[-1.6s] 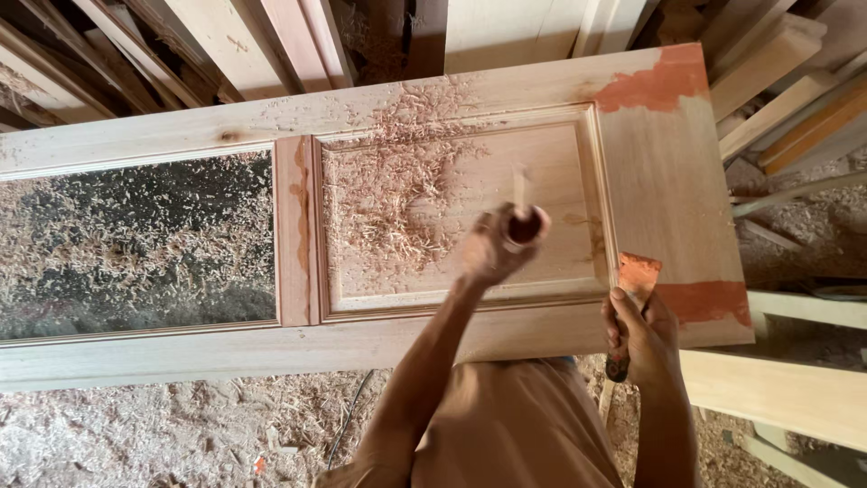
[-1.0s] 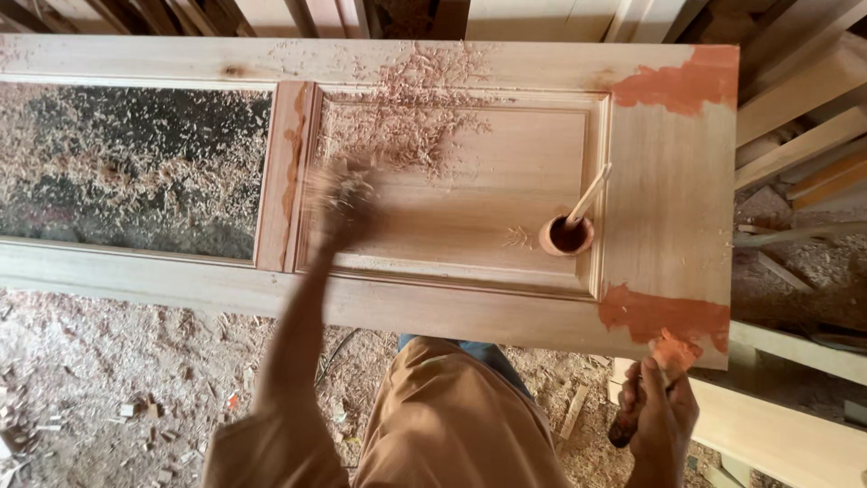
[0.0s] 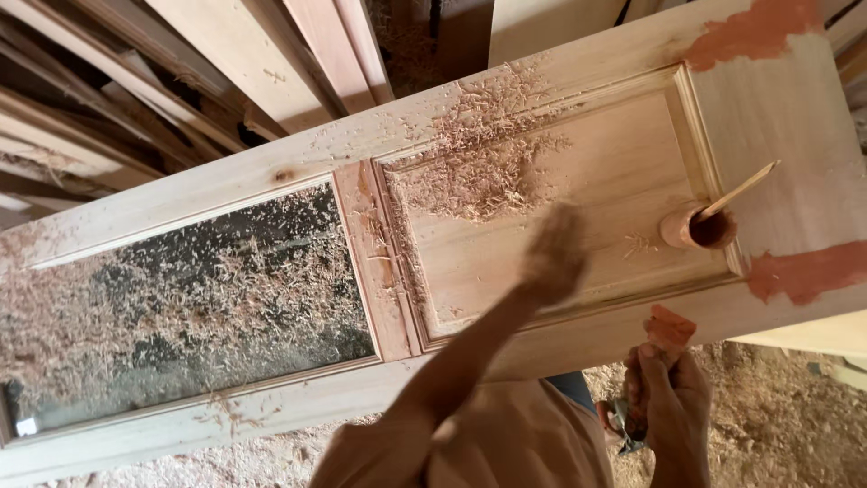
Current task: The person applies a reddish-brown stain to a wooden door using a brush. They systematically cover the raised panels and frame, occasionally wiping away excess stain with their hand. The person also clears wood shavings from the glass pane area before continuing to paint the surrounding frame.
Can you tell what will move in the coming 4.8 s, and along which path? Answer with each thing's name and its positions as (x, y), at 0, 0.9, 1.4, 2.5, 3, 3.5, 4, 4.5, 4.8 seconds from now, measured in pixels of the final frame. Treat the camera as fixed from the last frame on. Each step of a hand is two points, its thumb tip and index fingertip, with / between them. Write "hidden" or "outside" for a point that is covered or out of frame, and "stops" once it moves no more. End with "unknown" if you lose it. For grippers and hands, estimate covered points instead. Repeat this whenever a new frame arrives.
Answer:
putty knife with dark handle: (658, 355) (634, 351) (619, 361) (613, 372) (614, 356) (555, 311) (350, 163) (339, 164) (341, 165)
left hand: (572, 241)/(556, 201) (471, 303)/(458, 271) (406, 269)/(393, 238) (303, 147)/(273, 135) (582, 159)/(593, 118) (228, 259)/(204, 262) (300, 349)/(270, 349) stops
right hand: (651, 351)/(643, 361) (621, 347)/(617, 359) (607, 355)/(602, 372) (594, 374)/(589, 373) (597, 367)/(604, 340) (545, 310)/(539, 319) (352, 170)/(345, 141) (348, 174)/(342, 169) (342, 172)/(339, 171)

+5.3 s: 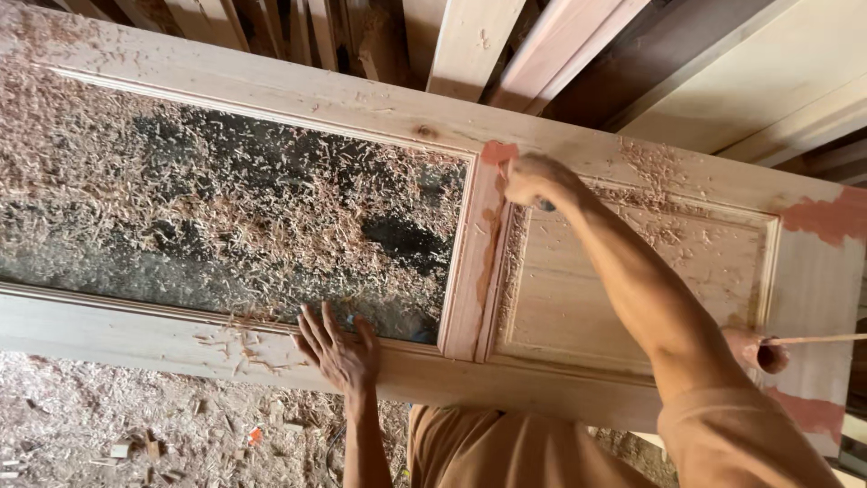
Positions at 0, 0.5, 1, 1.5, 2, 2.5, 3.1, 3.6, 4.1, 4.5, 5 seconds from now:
putty knife with dark handle: (518, 182) (501, 144) (509, 144) (544, 169) (576, 238) (544, 226) (514, 185) (516, 269) (604, 335) (542, 312) (517, 347)
left hand: (354, 316)/(320, 302) (358, 318)/(324, 305) (359, 314)/(324, 301) (399, 308)/(374, 293) (413, 205)/(387, 185) (382, 327)/(365, 309) (350, 344)/(334, 329) (353, 344)/(338, 330) (534, 357)/(518, 313) (510, 371)/(505, 333) (389, 376)/(340, 385)
right hand: (529, 181)/(518, 181) (524, 157)/(505, 155) (519, 142)/(514, 144) (549, 178)/(532, 168) (586, 240)/(566, 227) (527, 227)/(525, 214) (521, 188)/(519, 194) (510, 267)/(514, 272) (607, 315)/(591, 319) (547, 316)/(531, 300) (506, 356)/(503, 338)

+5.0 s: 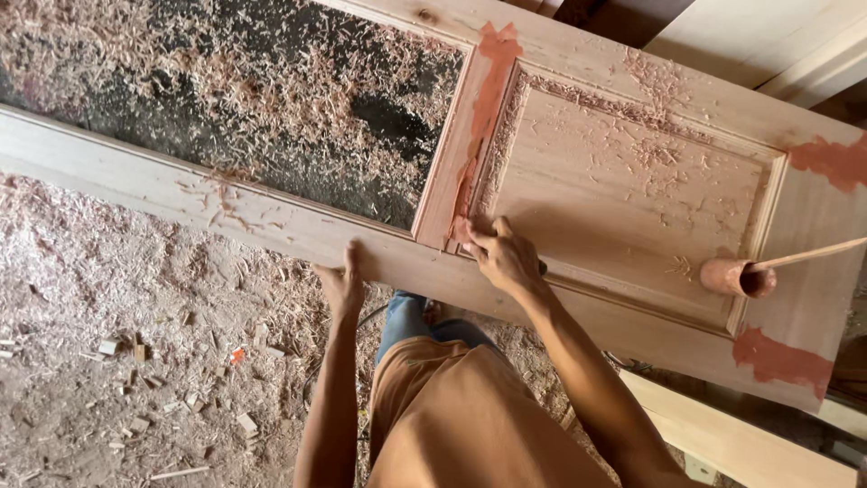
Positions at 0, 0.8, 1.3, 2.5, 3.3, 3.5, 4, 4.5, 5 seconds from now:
putty knife with dark handle: (481, 240) (477, 157) (452, 246) (492, 117) (457, 231) (432, 243) (432, 250) (435, 250) (439, 261)
left hand: (351, 247)/(306, 260) (343, 242)/(308, 244) (339, 238)/(345, 239) (337, 231)/(347, 238) (328, 232)/(342, 239) (326, 232)/(342, 235) (332, 237)/(344, 239) stops
right hand: (468, 247)/(469, 231) (482, 170)/(481, 172) (450, 259)/(451, 259) (495, 117)/(484, 117) (445, 222)/(451, 216) (420, 245)/(442, 226) (419, 263)/(430, 258) (416, 268)/(425, 266) (436, 267)/(441, 261)

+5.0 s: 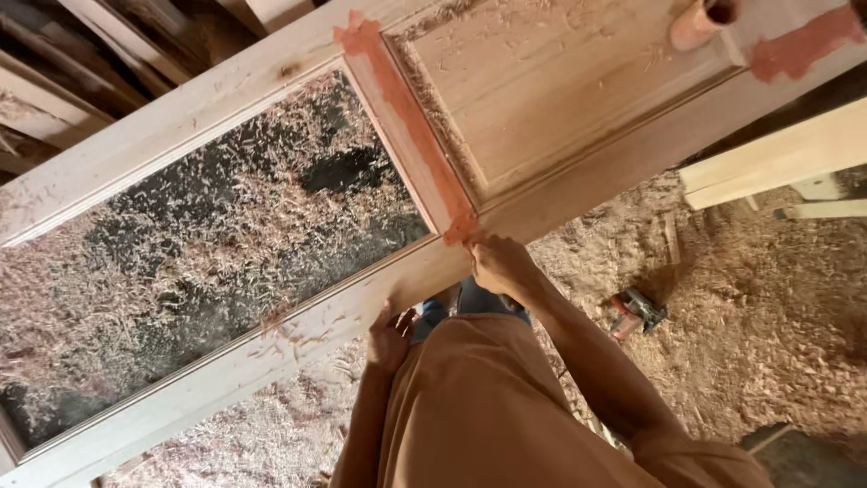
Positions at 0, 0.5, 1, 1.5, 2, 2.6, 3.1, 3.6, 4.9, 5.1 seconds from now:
putty knife with dark handle: (474, 247) (475, 244) (470, 230) (479, 247) (470, 221) (473, 235) (489, 214) (548, 248) (630, 166) (642, 187)
left hand: (389, 302)/(400, 298) (390, 304)/(397, 302) (392, 300)/(401, 297) (391, 303)/(398, 296) (392, 306)/(397, 301) (395, 303)/(401, 296) (389, 312)/(395, 306) (421, 324)/(421, 327) (533, 206)/(515, 201) (520, 148)/(500, 131)
right hand: (477, 253)/(476, 244) (475, 254)/(477, 240) (472, 256)/(474, 233) (486, 264)/(486, 260) (484, 241)/(475, 237) (476, 253)/(479, 256) (468, 226)/(478, 230) (545, 250)/(533, 241) (617, 167)/(606, 165) (626, 183)/(615, 179)

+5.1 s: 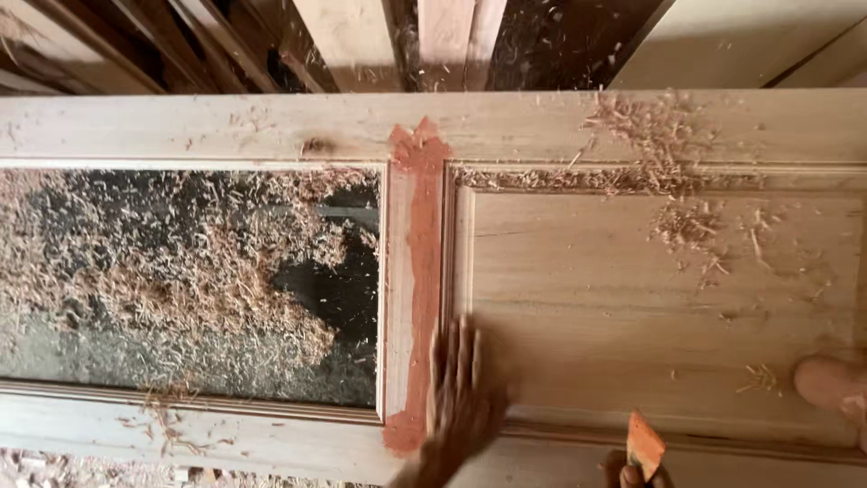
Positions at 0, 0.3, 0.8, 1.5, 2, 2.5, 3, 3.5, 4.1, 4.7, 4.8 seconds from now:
putty knife with dark handle: (642, 454) (639, 453) (554, 334) (499, 275) (499, 238) (522, 242) (552, 278) (538, 235) (602, 222) (562, 338) (547, 357)
left hand: (506, 384)/(496, 349) (470, 182)/(455, 137) (413, 154)/(414, 129) (409, 153)/(413, 129) (408, 148)/(412, 126) (408, 152)/(414, 132) (407, 154)/(414, 136) (413, 189)/(402, 157) (377, 185)/(369, 158) (375, 180)/(374, 153) (378, 181)/(379, 154)
right hand: (627, 436)/(622, 416) (624, 445)/(620, 423) (556, 345)/(540, 332) (490, 286)/(508, 271) (500, 264)/(510, 246) (511, 251)/(524, 253) (540, 261)/(555, 254) (516, 226)/(506, 224) (588, 222)/(581, 225) (575, 315)/(545, 319) (571, 338)/(538, 340)

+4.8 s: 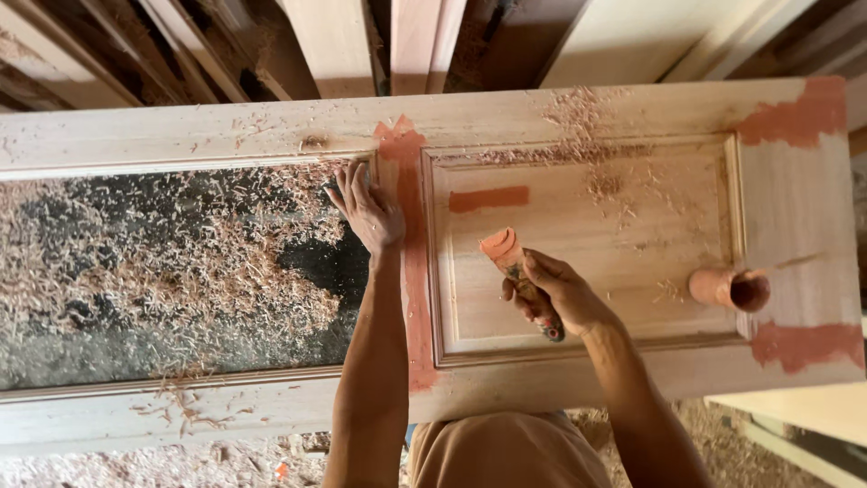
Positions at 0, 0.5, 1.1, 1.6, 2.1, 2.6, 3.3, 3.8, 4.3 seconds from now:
putty knife with dark handle: (523, 282) (647, 409) (600, 418) (636, 479) (629, 462) (630, 449) (618, 455) (635, 448) (517, 275)
left hand: (371, 186)/(369, 165) (396, 186)/(393, 183) (398, 189)/(399, 184) (393, 193)/(400, 183) (390, 197)/(398, 183) (391, 201)/(398, 185) (392, 201)/(398, 185) (394, 200)/(397, 185) (392, 216)/(397, 199)
right hand: (537, 262)/(514, 274) (633, 413)/(647, 398) (573, 436)/(591, 426) (644, 482)/(622, 474) (625, 451)/(620, 451) (625, 437)/(610, 434) (615, 436)/(603, 433) (623, 429)/(609, 421) (529, 292)/(510, 265)

